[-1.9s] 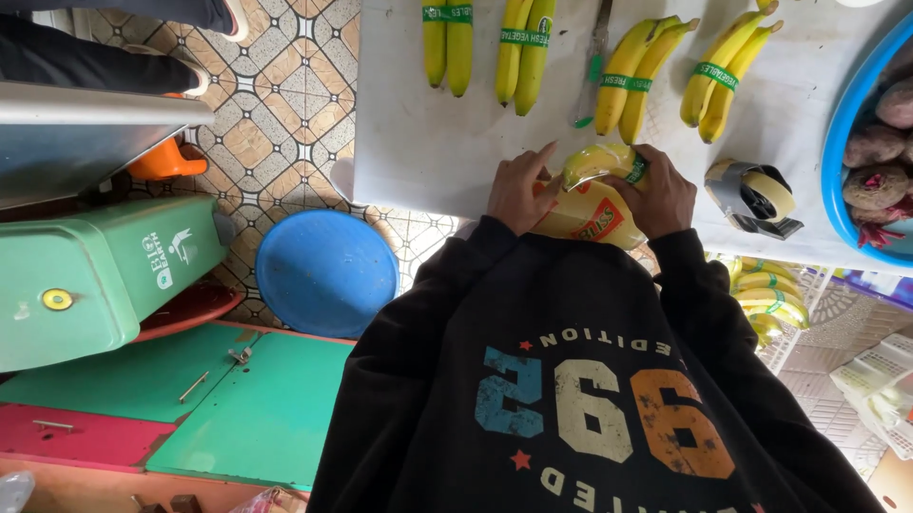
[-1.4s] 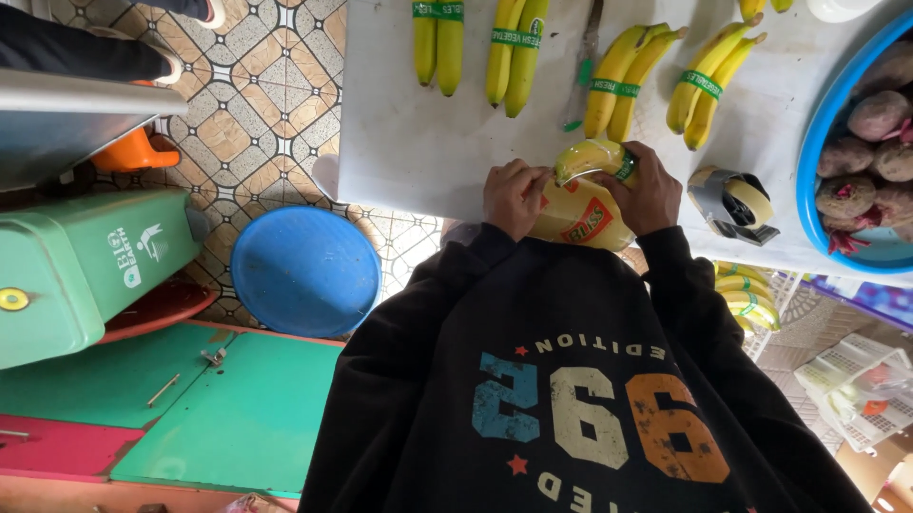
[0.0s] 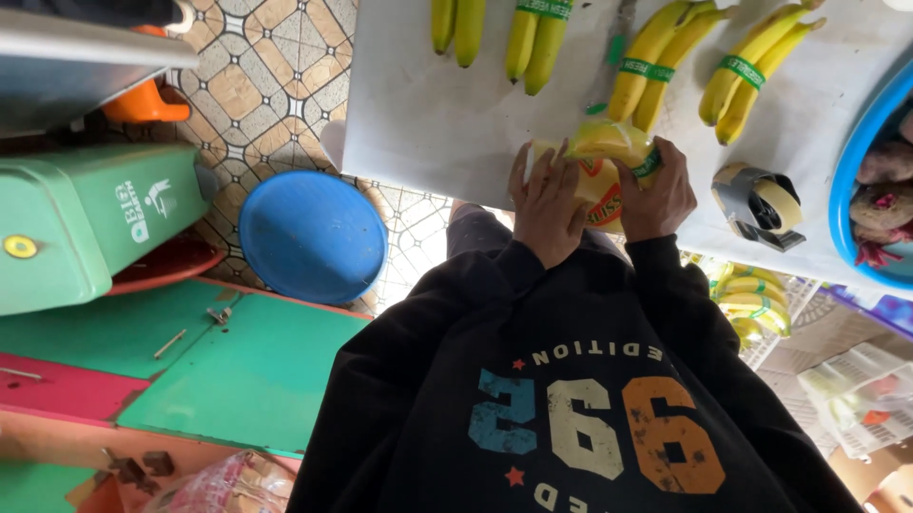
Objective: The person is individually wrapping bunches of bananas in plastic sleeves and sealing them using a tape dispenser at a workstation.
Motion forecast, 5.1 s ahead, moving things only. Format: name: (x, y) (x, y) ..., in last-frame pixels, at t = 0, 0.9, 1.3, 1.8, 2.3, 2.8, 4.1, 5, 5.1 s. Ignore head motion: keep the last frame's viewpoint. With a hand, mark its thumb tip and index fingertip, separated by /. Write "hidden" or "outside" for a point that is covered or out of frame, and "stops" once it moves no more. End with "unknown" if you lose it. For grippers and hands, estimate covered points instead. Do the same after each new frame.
banana bunch with green band in cling film: (615, 143) (644, 187) (643, 188) (631, 173) (632, 201) (623, 200) (618, 224) (611, 238) (612, 238)
cling film roll with yellow and red label: (582, 188) (662, 214) (663, 214) (648, 214) (665, 225) (704, 212) (685, 190) stops
left hand: (591, 203)/(579, 156) (591, 236)/(632, 144) (608, 217)/(639, 153) (603, 208)/(625, 143) (612, 229)/(627, 170) (602, 221)/(616, 169) (564, 243)/(596, 189) (549, 262)/(595, 201) (545, 260)/(595, 200)
right hand: (608, 160)/(658, 139) (643, 197)/(636, 192) (628, 212)/(664, 198) (656, 226)/(680, 185) (649, 195)/(642, 182) (682, 188)/(679, 181) (671, 227)/(654, 229) (664, 238)/(649, 245) (671, 236)/(659, 241)

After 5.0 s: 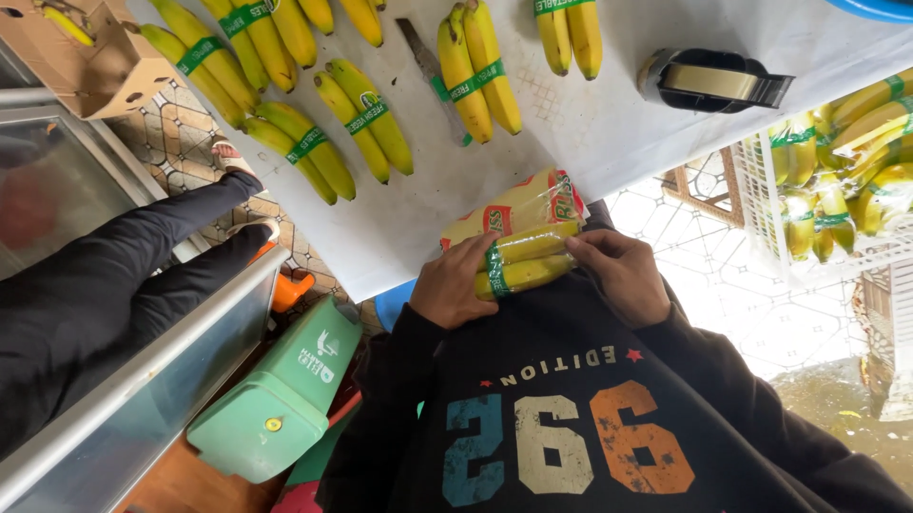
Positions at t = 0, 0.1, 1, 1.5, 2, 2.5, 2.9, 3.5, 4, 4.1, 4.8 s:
banana bunch with green band in cling film: (524, 261) (525, 259) (521, 273) (513, 276) (505, 266) (506, 254) (514, 256) (497, 223) (505, 232) (501, 231) (486, 201)
cling film roll with yellow and red label: (514, 214) (514, 214) (514, 214) (514, 214) (514, 214) (514, 214) (514, 214) (532, 226) (495, 274) stops
green and clear box cutter: (437, 84) (437, 84) (437, 84) (437, 84) (437, 84) (437, 84) (437, 84) (437, 84) (437, 84) (437, 84) (449, 61)
left hand: (491, 308)/(497, 233) (491, 306)/(498, 232) (493, 309)/(499, 244) (487, 315)/(492, 245) (474, 307)/(482, 237) (489, 300)/(479, 230) (493, 300)/(489, 234) (495, 266)/(466, 206) (503, 274)/(476, 214) (504, 274)/(474, 210) (482, 252)/(466, 189)
right hand: (557, 238)/(562, 243) (566, 231)/(568, 235) (591, 212)/(583, 202) (559, 235)/(547, 233) (572, 228)/(564, 229) (569, 231)/(556, 210) (553, 219)/(554, 204) (556, 202)/(557, 170) (460, 109)/(447, 93) (426, 96)/(438, 65) (468, 75)/(446, 45)

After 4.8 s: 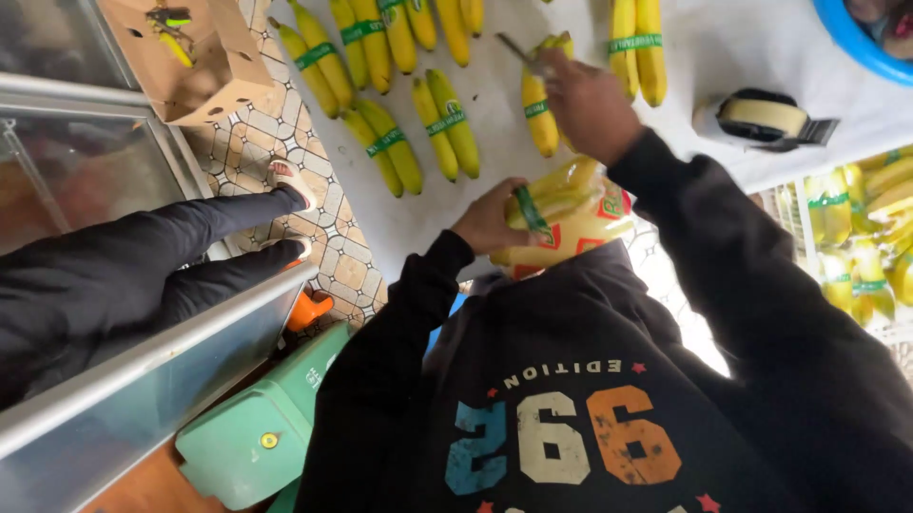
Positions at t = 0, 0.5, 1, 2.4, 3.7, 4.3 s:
banana bunch with green band in cling film: (549, 198) (542, 187) (546, 191) (537, 195) (528, 196) (525, 197)
green and clear box cutter: (542, 66) (648, 230) (622, 230) (719, 212) (559, 293) (526, 300)
left hand: (541, 242)/(530, 189) (531, 225)/(526, 169) (541, 234)/(534, 178) (519, 211)/(533, 186) (507, 223)/(517, 188) (504, 225)/(513, 187)
right hand: (553, 85)/(540, 56) (584, 252)/(561, 240) (567, 247)/(538, 239) (692, 193)/(665, 177) (554, 260)/(538, 249) (519, 265)/(509, 263)

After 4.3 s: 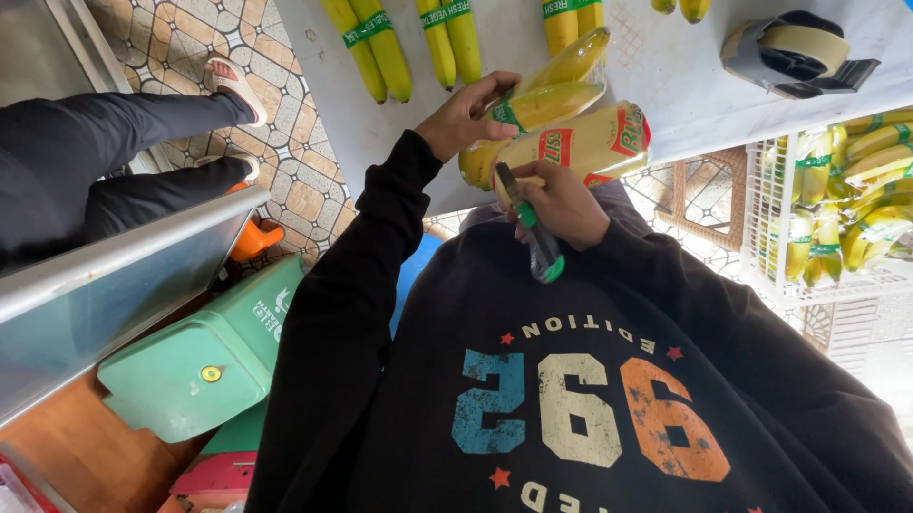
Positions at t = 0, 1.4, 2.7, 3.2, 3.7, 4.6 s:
banana bunch with green band in cling film: (541, 98) (424, 59) (380, 53) (403, 58) (396, 62) (387, 81)
green and clear box cutter: (529, 222) (668, 112) stops
left hand: (513, 131)/(525, 86) (383, 127)/(474, 26) (344, 101)/outside (366, 96)/(420, 14) (362, 104)/(409, 21) (359, 125)/(392, 47)
right hand: (523, 182)/(509, 181) (582, 108)/(563, 86) (497, 180)/(509, 175) (498, 180)/(512, 169) (491, 176)/(511, 161) (488, 185)/(509, 181)

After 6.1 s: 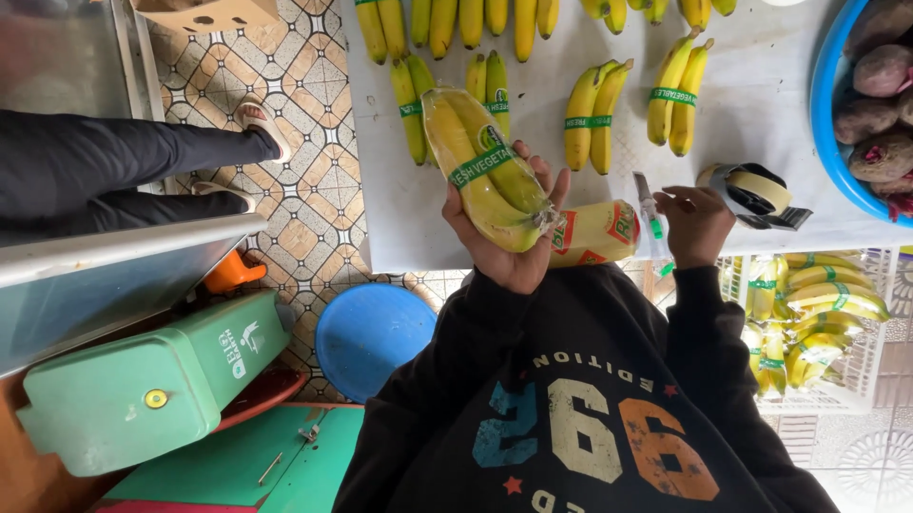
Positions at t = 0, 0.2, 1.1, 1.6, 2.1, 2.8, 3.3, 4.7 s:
banana bunch with green band in cling film: (484, 168) (509, 171) (559, 166) (564, 163) (566, 154) (566, 151) (553, 143) (591, 214)
left hand: (450, 188)/(498, 143) (475, 187)/(520, 146) (528, 183)/(570, 141) (524, 185)/(586, 141) (528, 175)/(591, 134) (524, 166)/(581, 126) (515, 161)/(554, 123) (596, 265)/(571, 166)
right hand: (656, 197)/(663, 189) (645, 204)/(655, 196) (686, 218)/(678, 220) (653, 284)/(661, 278) (666, 257)/(663, 249) (668, 222)/(656, 223) (604, 201)/(631, 164) (586, 243)/(603, 188)

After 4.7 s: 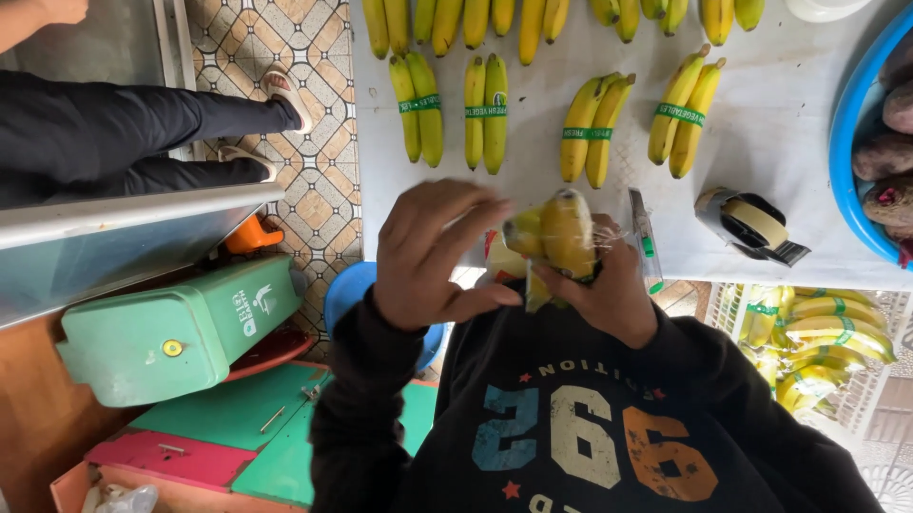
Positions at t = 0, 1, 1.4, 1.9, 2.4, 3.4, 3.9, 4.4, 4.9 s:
banana bunch with green band in cling film: (556, 237) (583, 268) (581, 290) (576, 280) (539, 279) (499, 284) (502, 298) (538, 278) (565, 272)
left hand: (528, 302)/(510, 203) (560, 256)/(570, 250) (571, 313)/(583, 318) (496, 306)/(481, 312) (494, 289)/(474, 252) (434, 281)/(428, 281) (443, 299)/(443, 294) (463, 304)/(463, 296) (485, 288)/(493, 282)
right hand: (546, 265)/(573, 212) (576, 288)/(597, 252) (568, 297)/(586, 261) (576, 320)/(578, 269) (558, 311)/(565, 248) (516, 300)/(540, 269) (512, 298)/(533, 276) (525, 291)/(558, 262) (548, 287)/(586, 255)

